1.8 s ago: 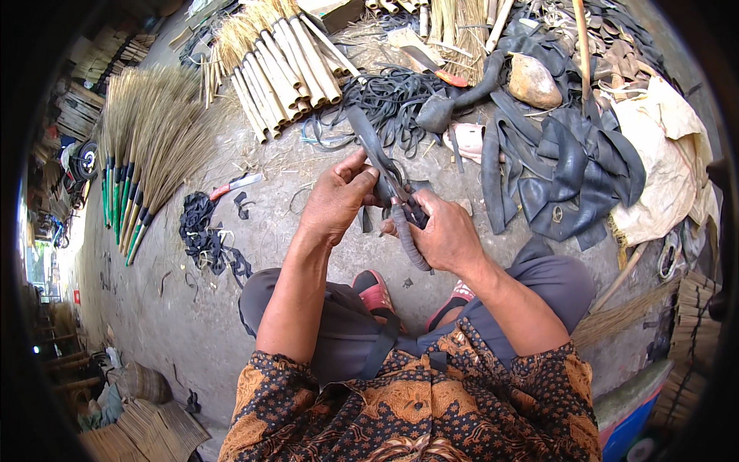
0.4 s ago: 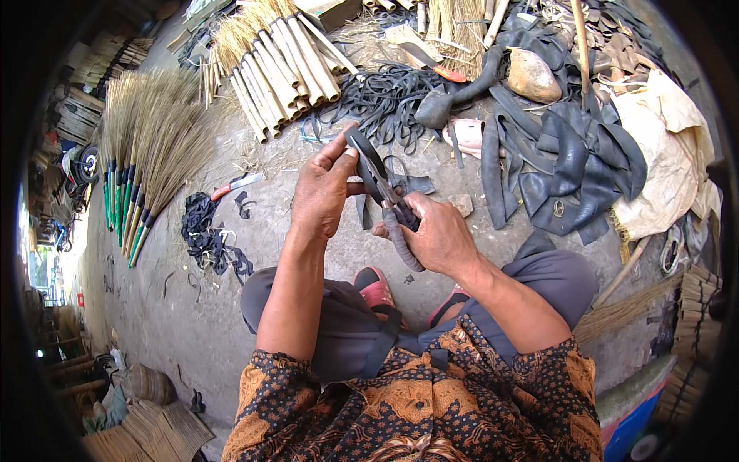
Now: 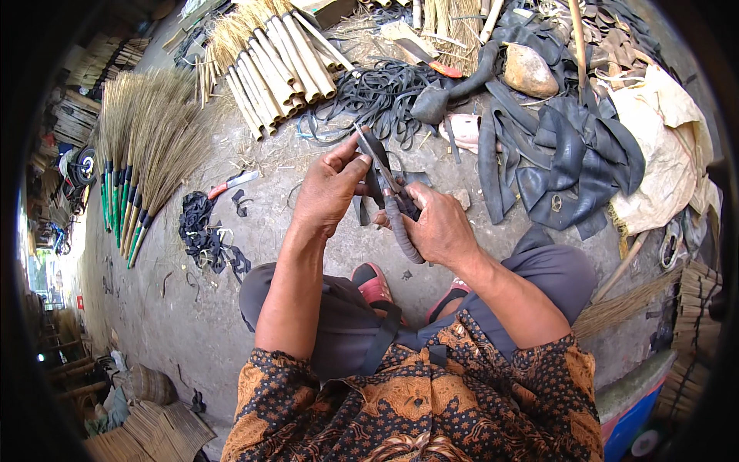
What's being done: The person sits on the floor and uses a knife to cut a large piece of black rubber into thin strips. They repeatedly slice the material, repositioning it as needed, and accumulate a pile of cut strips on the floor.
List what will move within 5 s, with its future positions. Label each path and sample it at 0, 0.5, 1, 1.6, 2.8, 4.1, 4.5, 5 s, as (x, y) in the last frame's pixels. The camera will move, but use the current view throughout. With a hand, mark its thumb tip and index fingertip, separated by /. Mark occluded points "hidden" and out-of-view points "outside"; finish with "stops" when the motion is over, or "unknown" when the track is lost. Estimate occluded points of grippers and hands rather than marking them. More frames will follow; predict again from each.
large scissors with wrapped handles: (388, 194) (460, 146) (515, 120) (497, 121) (447, 144) (407, 191) (409, 189) (407, 182)
narrow black rubber strip: (372, 159) (405, 219) stops
wide black rubber piece: (406, 181) (406, 181) (389, 179) (391, 177) (398, 175) (335, 132) (334, 130) (342, 131)
left hand: (369, 157)/(371, 133) (386, 155)/(380, 143) (361, 207)/(338, 202) (356, 193)/(362, 195) (400, 187)/(408, 194) (375, 145)/(368, 141) (379, 147)/(372, 142) (381, 146)/(377, 141)
right hand: (379, 219)/(407, 204) (438, 160)/(446, 166) (492, 129)/(497, 148) (478, 129)/(483, 146) (431, 171)/(433, 163) (404, 220)/(401, 210) (402, 209)/(404, 209) (395, 201)/(404, 202)

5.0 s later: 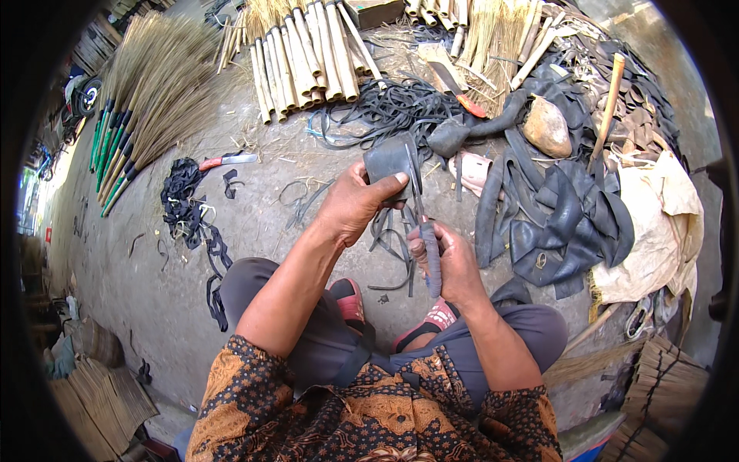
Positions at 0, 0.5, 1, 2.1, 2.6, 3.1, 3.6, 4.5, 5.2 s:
wide black rubber piece: (389, 162) (393, 165) (390, 172) (397, 186) (393, 187) (395, 180) (392, 175) (390, 162) (397, 162)
left hand: (407, 178)/(403, 169) (411, 177)/(406, 162) (410, 179)/(405, 166) (415, 179)/(410, 161) (410, 181)/(408, 162) (409, 183)/(405, 164) (407, 185)/(403, 163) (402, 186)/(395, 157) (408, 194)/(401, 164)
right hand: (408, 238)/(412, 237) (405, 242)/(413, 232) (408, 242)/(414, 243) (410, 245)/(414, 234) (405, 249)/(415, 238) (404, 245)/(414, 236) (401, 242)/(420, 239) (396, 243)/(422, 231) (399, 243)/(429, 235)

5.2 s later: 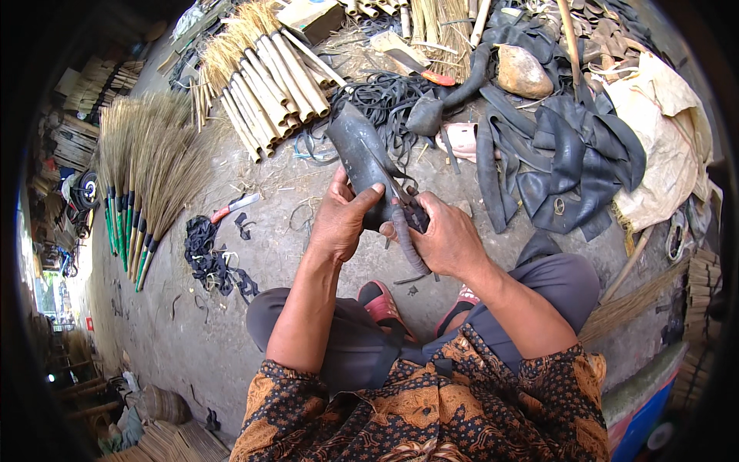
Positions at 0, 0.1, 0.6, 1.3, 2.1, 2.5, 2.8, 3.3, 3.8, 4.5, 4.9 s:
large scissors with wrapped handles: (396, 206) (396, 205) (395, 208) (398, 206) (402, 203) (416, 207) (458, 177) (480, 148) (400, 227) (402, 211) (403, 210)
wide black rubber piece: (363, 159) (363, 159) (360, 162) (366, 174) (377, 202) (366, 192) (414, 198) (384, 204) (325, 155) (354, 166) (356, 164)
left hand: (382, 185)/(370, 160) (382, 185)/(370, 159) (374, 183)/(364, 156) (375, 186)/(372, 162) (387, 213)/(388, 190) (378, 196)/(374, 175) (418, 214)/(421, 196) (388, 189)/(399, 186) (342, 166)/(333, 152) (372, 181)/(364, 162) (370, 176)/(363, 155)
right hand: (385, 234)/(420, 217) (384, 235)/(417, 218) (382, 237)/(418, 221) (383, 234)/(415, 218) (393, 230)/(418, 220) (394, 238)/(410, 213) (430, 199)/(438, 181) (468, 154)/(459, 160) (393, 259)/(399, 247) (394, 234)/(399, 231) (390, 233)/(399, 226)

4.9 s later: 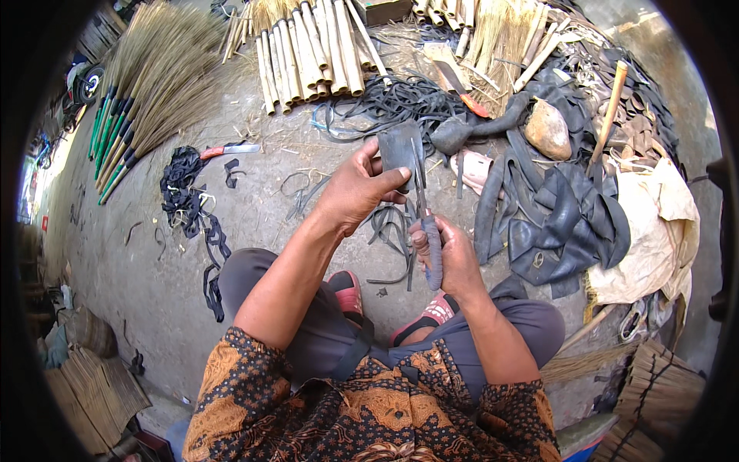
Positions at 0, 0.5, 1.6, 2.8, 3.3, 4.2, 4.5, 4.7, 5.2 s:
wide black rubber piece: (400, 155) (403, 166) (407, 177) (403, 180) (403, 181) (408, 161) (396, 175) (401, 156) (393, 174)
left hand: (412, 172)/(407, 149) (416, 172)/(413, 152) (418, 178)/(417, 154) (420, 170)/(421, 150) (418, 178)/(421, 153) (417, 187)/(416, 153) (406, 170)/(404, 141) (410, 179)/(406, 147) (398, 166)/(387, 137)
right hand: (411, 233)/(414, 229) (410, 233)/(415, 231) (412, 235)/(423, 232) (409, 234)/(417, 231) (409, 233)/(422, 222) (405, 229)/(426, 229) (402, 239)/(422, 236) (400, 232)/(427, 229) (397, 240)/(421, 228)

